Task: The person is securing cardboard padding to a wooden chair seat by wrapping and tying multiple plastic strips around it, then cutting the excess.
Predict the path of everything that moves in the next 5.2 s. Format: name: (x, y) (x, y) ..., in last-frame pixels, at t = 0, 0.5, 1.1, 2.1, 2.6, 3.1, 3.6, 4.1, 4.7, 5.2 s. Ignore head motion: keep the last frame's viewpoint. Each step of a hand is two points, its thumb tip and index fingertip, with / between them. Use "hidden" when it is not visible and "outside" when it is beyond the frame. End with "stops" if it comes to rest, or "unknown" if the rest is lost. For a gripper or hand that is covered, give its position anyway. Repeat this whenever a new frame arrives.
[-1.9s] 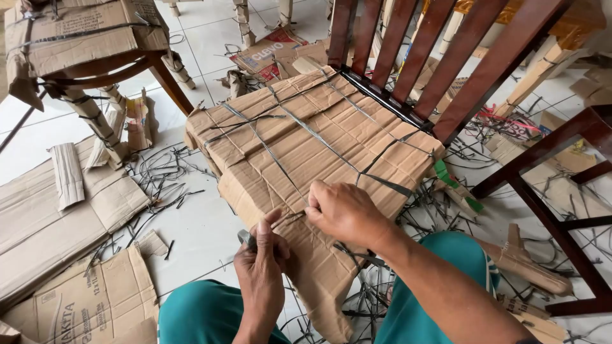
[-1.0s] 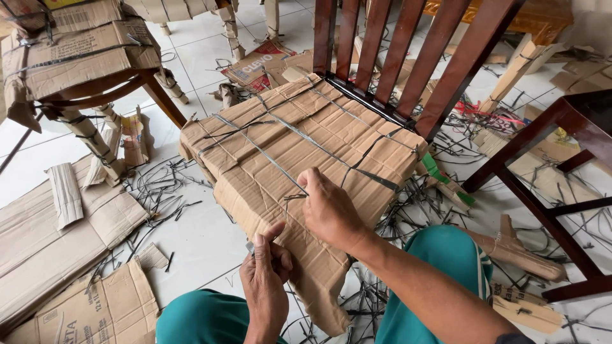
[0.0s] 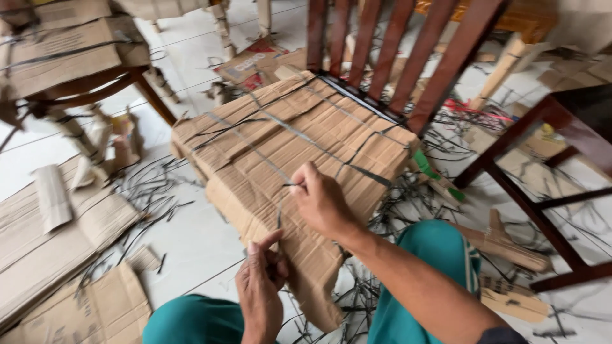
dark gray plastic tying strip: (280, 212) (278, 211) (280, 217) (276, 227) (288, 208) (290, 210) (287, 215) (291, 218) (288, 218) (297, 217)
left hand: (251, 244)/(282, 234) (242, 241)/(272, 233) (239, 242)/(272, 236) (245, 237)/(269, 228) (269, 230)/(271, 228) (269, 226)/(278, 244) (258, 235)/(278, 248) (261, 233)/(285, 234) (258, 225)/(286, 225) (266, 228)/(293, 227)
right hand: (293, 186)/(297, 186) (298, 185)/(297, 180) (299, 187)/(293, 175) (283, 202)/(266, 198) (262, 242)/(257, 231) (267, 234)/(256, 228) (326, 195)/(318, 194) (319, 199)/(297, 193) (311, 200)/(313, 203) (308, 207)/(296, 204)

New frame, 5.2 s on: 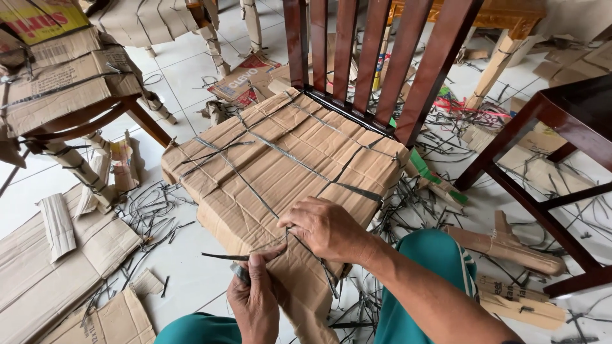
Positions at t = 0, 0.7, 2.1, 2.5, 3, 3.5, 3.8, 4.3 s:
dark gray plastic tying strip: (285, 239) (288, 246) (291, 254) (294, 243) (289, 251) (292, 242) (295, 239) (299, 235)
left hand: (254, 254)/(282, 250) (252, 254)/(276, 255) (280, 262)/(287, 262) (275, 258)/(293, 265) (258, 266)/(283, 282) (246, 260)/(277, 266) (250, 259)/(277, 272) (254, 259)/(278, 278)
right hand: (296, 228)/(284, 226) (287, 231)/(295, 230) (296, 226)/(290, 235) (344, 145)/(357, 146) (369, 150)/(363, 145) (346, 174)/(342, 169) (345, 181)/(341, 179) (344, 181)/(337, 177)

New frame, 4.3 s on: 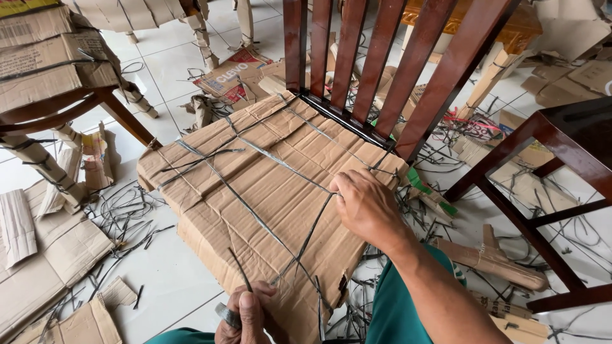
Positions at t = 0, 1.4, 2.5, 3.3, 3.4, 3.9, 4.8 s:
dark gray plastic tying strip: (295, 260) (285, 268) (269, 285) (266, 280) (279, 292) (278, 282) (280, 278)
left hand: (244, 290)/(270, 311) (225, 288)/(241, 310) (224, 301)/(247, 320) (240, 298)/(261, 327) (238, 296)/(266, 316) (223, 286)/(246, 313) (223, 284)/(244, 313)
right hand: (343, 198)/(336, 195) (311, 221)/(335, 225) (288, 270)/(281, 256) (279, 257)/(287, 259) (285, 248)/(291, 255) (290, 253)/(302, 245) (310, 266)/(306, 261)

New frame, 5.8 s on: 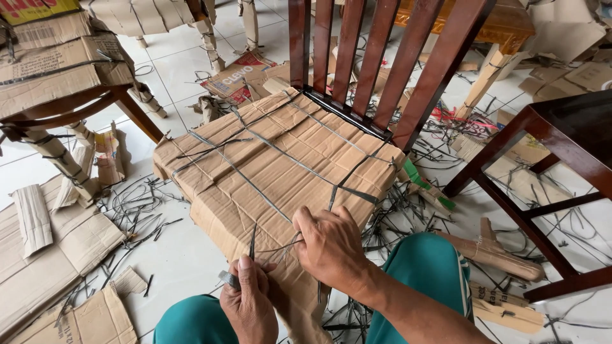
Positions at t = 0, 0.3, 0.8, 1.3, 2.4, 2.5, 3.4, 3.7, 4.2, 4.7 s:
dark gray plastic tying strip: (282, 248) (283, 252) (275, 261) (265, 252) (241, 274) (238, 286) (218, 261) (202, 237) (213, 247) (215, 247)
left hand: (241, 259)/(258, 288) (239, 259)/(257, 290) (224, 266)/(242, 293) (213, 244)/(253, 256) (260, 298)/(248, 283) (265, 291)/(256, 285) (220, 283)/(222, 296) (174, 329)/(190, 318) (210, 297)/(229, 304) outside
right hand: (309, 239)/(301, 230) (310, 241)/(303, 234) (290, 250)/(281, 244) (274, 258)/(275, 267) (247, 272)/(255, 291) (243, 281)/(251, 298) (232, 249)/(240, 264) (229, 242)/(241, 252) (231, 240)/(242, 261) (231, 238)/(241, 259)

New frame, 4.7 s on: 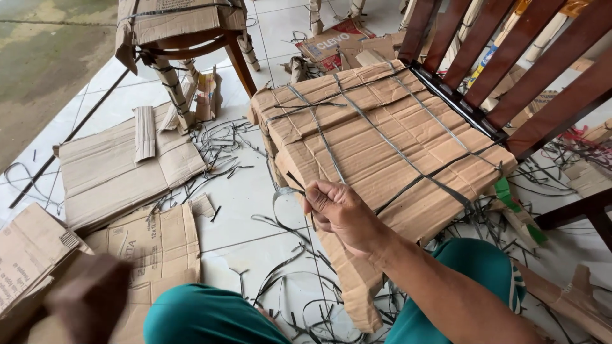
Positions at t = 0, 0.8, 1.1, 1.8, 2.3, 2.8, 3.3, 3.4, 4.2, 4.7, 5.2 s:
dark gray plastic tying strip: (292, 191) (276, 216) (274, 221) (343, 215) (334, 208) (338, 210) (339, 212) (340, 212) (339, 211) (342, 210) (337, 211)
left hand: (127, 239)/(96, 279) (321, 238)/(303, 216) (312, 228)/(308, 225) (309, 205)/(325, 215) (299, 204)/(313, 214) (299, 203)/(312, 222) (296, 204)/(309, 224) (296, 205)/(311, 223) (296, 210)/(314, 219) (297, 209)/(314, 220) (294, 210)/(310, 223)
right hand: (307, 188)/(311, 210) (288, 216)/(290, 224) (305, 218)/(291, 217) (362, 220)/(378, 217) (351, 207)/(363, 210) (368, 200)/(375, 204) (369, 200)/(376, 208) (378, 201)/(378, 211) (375, 209)/(370, 199) (371, 205)/(381, 213) (357, 214)/(358, 198)

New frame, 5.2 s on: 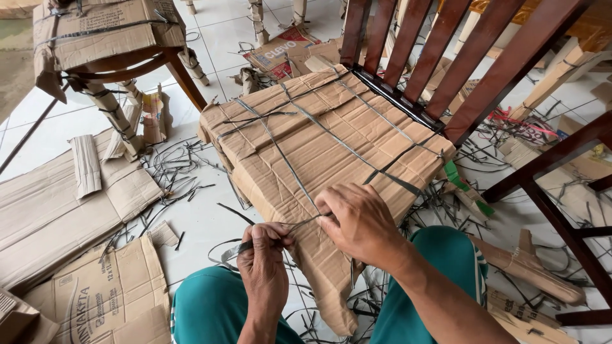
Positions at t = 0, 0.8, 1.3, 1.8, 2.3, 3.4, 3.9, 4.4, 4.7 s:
dark gray plastic tying strip: (300, 224) (259, 254) (243, 246) (231, 222) (239, 209) (290, 215) (188, 244) (215, 230) (227, 231)
left hand: (256, 230)/(275, 241) (225, 230)/(260, 227) (222, 234)/(247, 213) (242, 254)/(251, 253) (278, 317)/(281, 324) (258, 232)/(281, 233) (269, 238)/(257, 254) (272, 234)/(256, 236) (268, 234)/(256, 236)
right hand: (320, 224)/(319, 207) (280, 249)/(270, 247) (246, 253)/(260, 257) (253, 239)/(242, 242) (249, 233)/(246, 242) (327, 132)/(321, 123) (173, 221)/(152, 223) (182, 196)/(167, 197) (237, 200)/(230, 191)

